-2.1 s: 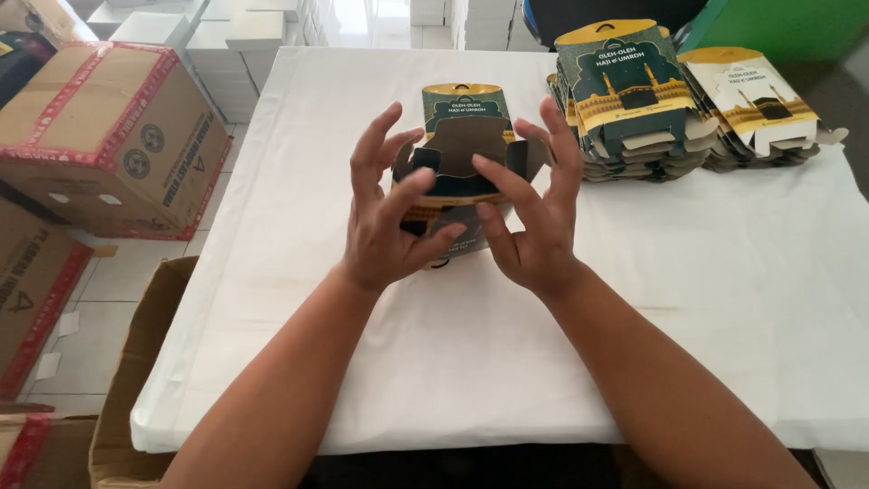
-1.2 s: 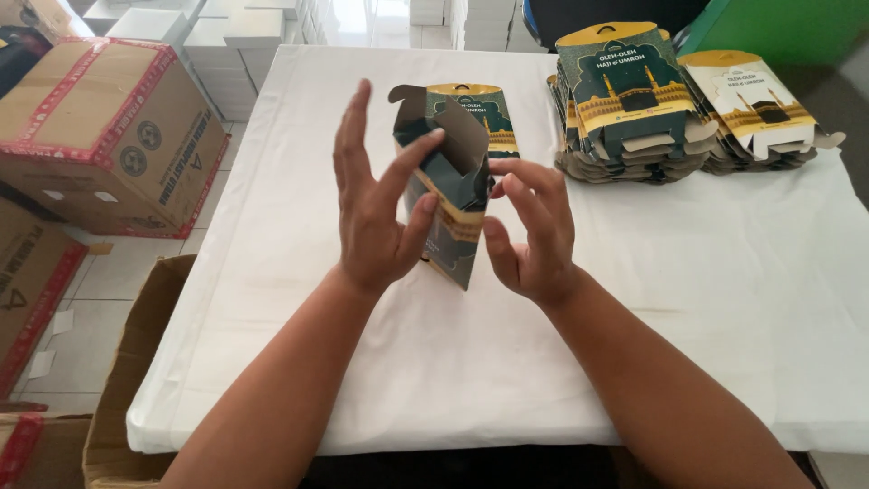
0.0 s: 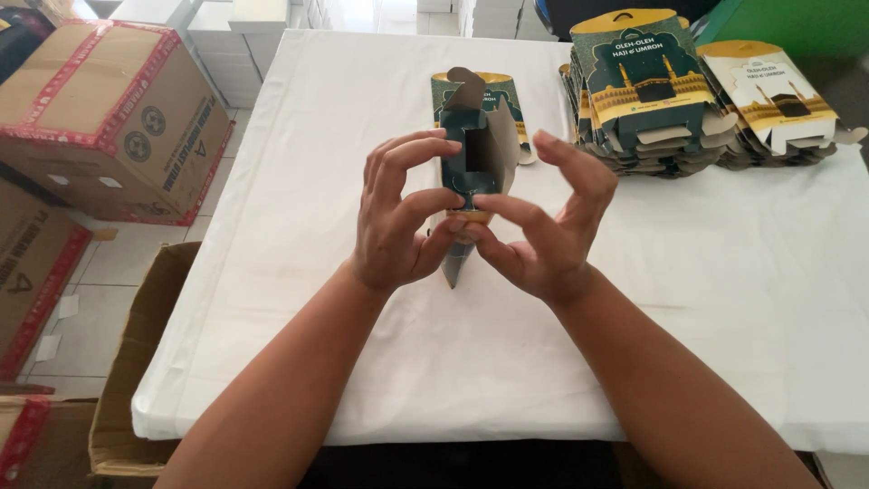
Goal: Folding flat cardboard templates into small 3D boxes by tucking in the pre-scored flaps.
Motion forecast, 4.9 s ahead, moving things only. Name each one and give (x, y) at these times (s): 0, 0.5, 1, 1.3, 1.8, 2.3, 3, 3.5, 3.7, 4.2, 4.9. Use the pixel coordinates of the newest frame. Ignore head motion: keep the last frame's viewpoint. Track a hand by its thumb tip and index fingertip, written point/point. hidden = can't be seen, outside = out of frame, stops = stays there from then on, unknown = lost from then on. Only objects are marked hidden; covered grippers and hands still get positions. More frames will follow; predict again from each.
green and gold cardboard gift box: (471, 177) (461, 180) (493, 159) (501, 159) (480, 178) (473, 174) (469, 159) (476, 144) (485, 157) stops
left hand: (467, 220)/(462, 200) (425, 178)/(374, 93) (486, 209)/(469, 144) (495, 225)/(497, 175) (484, 219)/(481, 189) (472, 211)/(472, 196) (471, 187)/(438, 138) (454, 171)/(426, 141) (468, 183)/(461, 162) (471, 194)/(475, 171) (481, 200)/(473, 176)
right hand: (466, 221)/(482, 201) (470, 215)/(513, 182) (527, 165)/(523, 155) (498, 225)/(505, 182) (492, 205)/(520, 183) (490, 205)/(499, 194) (469, 255)/(454, 185) (532, 196)/(519, 145) (500, 184)/(501, 167) (485, 174)/(487, 178) (490, 176)/(498, 195)

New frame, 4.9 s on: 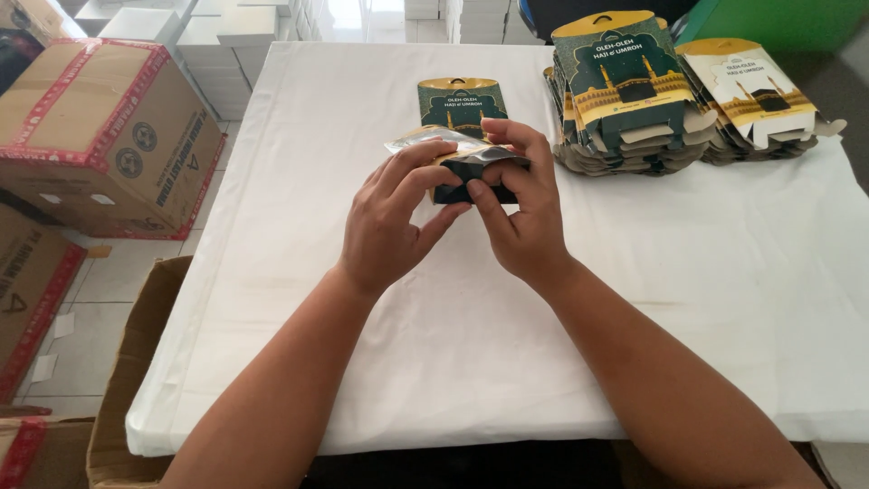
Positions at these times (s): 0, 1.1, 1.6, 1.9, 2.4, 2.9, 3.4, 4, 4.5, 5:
green and gold cardboard gift box: (464, 164) (447, 173) (440, 169) (439, 174) (445, 157) (435, 161) (437, 154) (468, 191) (465, 175) (464, 178)
left hand: (467, 204)/(457, 181) (448, 194)/(461, 181) (457, 201)/(451, 189) (457, 198)/(445, 198) (429, 169)/(403, 144) (421, 165)/(366, 122) (463, 216)/(422, 131) (479, 247)/(458, 194) (470, 234)/(448, 187) (471, 232)/(447, 181)
right hand: (473, 180)/(483, 198) (467, 184)/(469, 168) (462, 188)/(459, 157) (466, 200)/(447, 162) (482, 175)/(491, 141) (462, 193)/(505, 132) (489, 202)/(467, 160) (498, 198)/(490, 153) (465, 192)/(483, 128) (476, 184)/(484, 127)

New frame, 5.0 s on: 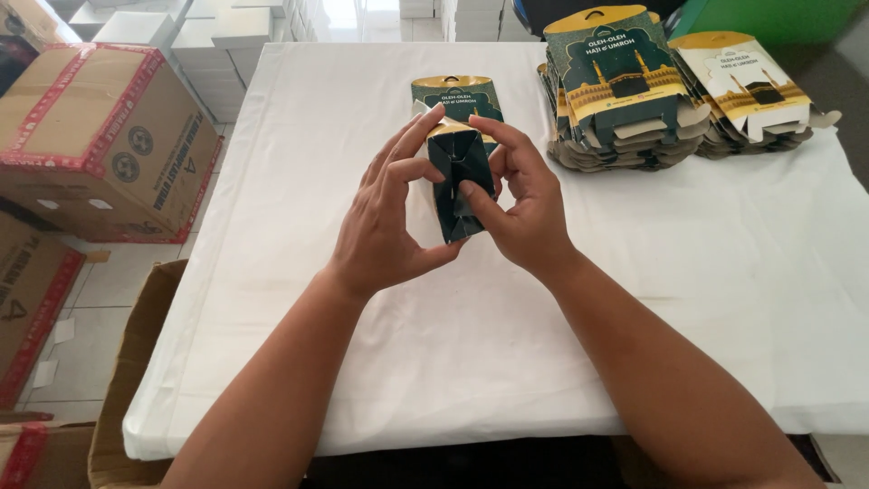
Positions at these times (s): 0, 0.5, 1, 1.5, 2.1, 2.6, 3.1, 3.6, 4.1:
green and gold cardboard gift box: (455, 177) (452, 177) (449, 162) (442, 178) (448, 188) (460, 175) (458, 135) (444, 123) (426, 174)
left hand: (464, 230)/(437, 180) (477, 234)/(437, 180) (477, 220)/(437, 155) (434, 192)/(415, 128) (452, 234)/(423, 176) (473, 230)/(435, 152) (412, 161)/(376, 115) (415, 161)/(342, 107) (485, 243)/(395, 104)
right hand: (467, 182)/(474, 125) (468, 182)/(477, 126) (451, 216)/(475, 125) (444, 211)/(471, 137) (445, 227)/(474, 169) (456, 213)/(493, 154) (484, 157)/(565, 95) (494, 150)/(537, 102) (476, 178)/(448, 137)

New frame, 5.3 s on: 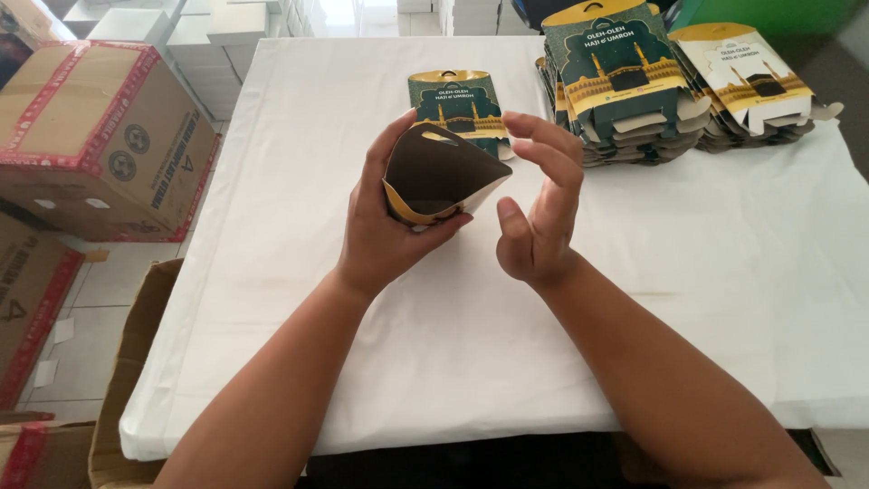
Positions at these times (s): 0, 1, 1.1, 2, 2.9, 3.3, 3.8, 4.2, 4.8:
green and gold cardboard gift box: (437, 177) (438, 194) (437, 194) (437, 201) (441, 195) (437, 173) (435, 168) (406, 174) (57, 229)
left hand: (472, 219)/(404, 117) (394, 175)/(397, 120) (395, 177)/(398, 121) (419, 171)/(410, 191) (409, 164)/(396, 169) (410, 175)/(360, 93) (416, 192)/(382, 101) (395, 220)/(364, 132) (49, 269)/(13, 243)
right hand: (512, 199)/(511, 149) (471, 177)/(468, 155) (465, 179)/(467, 156) (444, 200)/(465, 162) (486, 167)/(479, 148) (470, 162)/(493, 93) (461, 171)/(485, 98) (453, 190)/(464, 147) (439, 207)/(437, 202)

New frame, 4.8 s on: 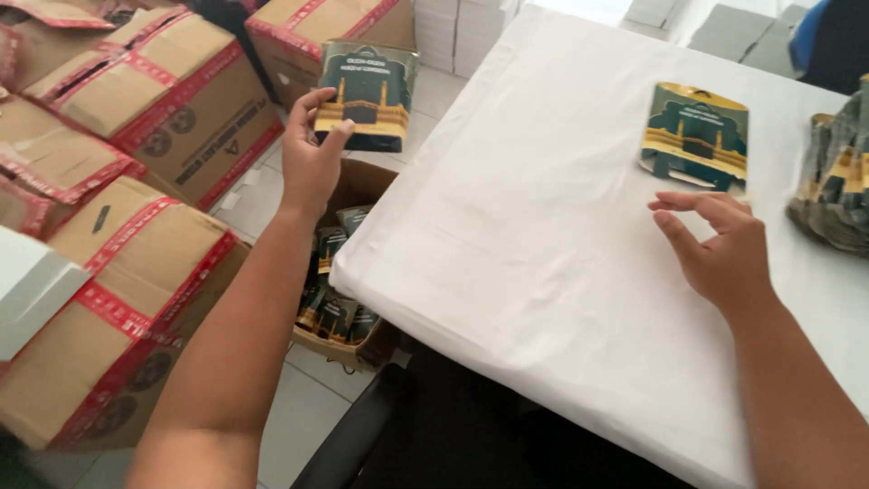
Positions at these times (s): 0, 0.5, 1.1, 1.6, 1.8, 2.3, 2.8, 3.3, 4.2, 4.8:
green and gold cardboard gift box: (697, 139) (697, 139) (697, 139) (700, 139) (677, 114) (675, 178) (705, 150) (703, 159) (726, 196) (718, 193)
left hand: (348, 123)/(336, 94) (408, 123)/(390, 90) (634, 226)/(641, 199) (631, 215)/(637, 194) (631, 204)/(635, 189) (589, 107)/(633, 162) (674, 173)/(672, 135) (688, 219)/(662, 108) (696, 216)/(724, 172) (693, 188)/(707, 172)
right hand: (659, 212)/(656, 207) (650, 216)/(651, 208) (679, 180)/(688, 165) (637, 137)/(695, 111) (679, 132)/(693, 125) (754, 161)/(757, 188) (742, 190)/(755, 138) (730, 221)/(812, 140) (749, 213)/(765, 167) (764, 222)/(748, 186)

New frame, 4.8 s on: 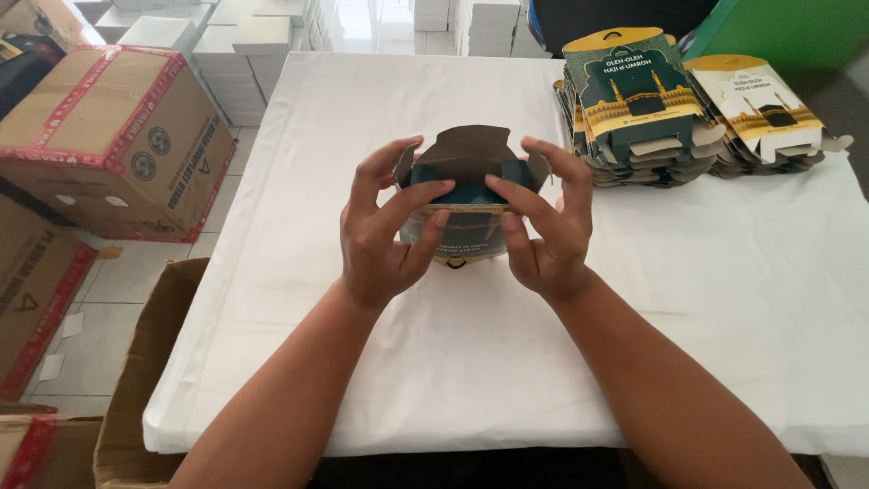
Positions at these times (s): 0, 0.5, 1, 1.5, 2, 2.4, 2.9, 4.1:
green and gold cardboard gift box: (468, 204) (470, 198) (479, 204) (477, 203) (474, 199) (475, 184) (496, 190) (475, 182)
left hand: (443, 209)/(451, 189) (449, 209)/(475, 168) (473, 246)/(454, 186) (468, 238)/(466, 222) (439, 224)/(400, 136) (440, 206)/(410, 146) (496, 250)/(491, 204) (480, 240)/(469, 209)
right hand: (513, 215)/(489, 187) (476, 252)/(520, 197) (489, 238)/(489, 208) (476, 232)/(479, 210) (457, 255)/(495, 207) (504, 201)/(516, 177) (500, 239)/(499, 208) (489, 229)/(489, 212)

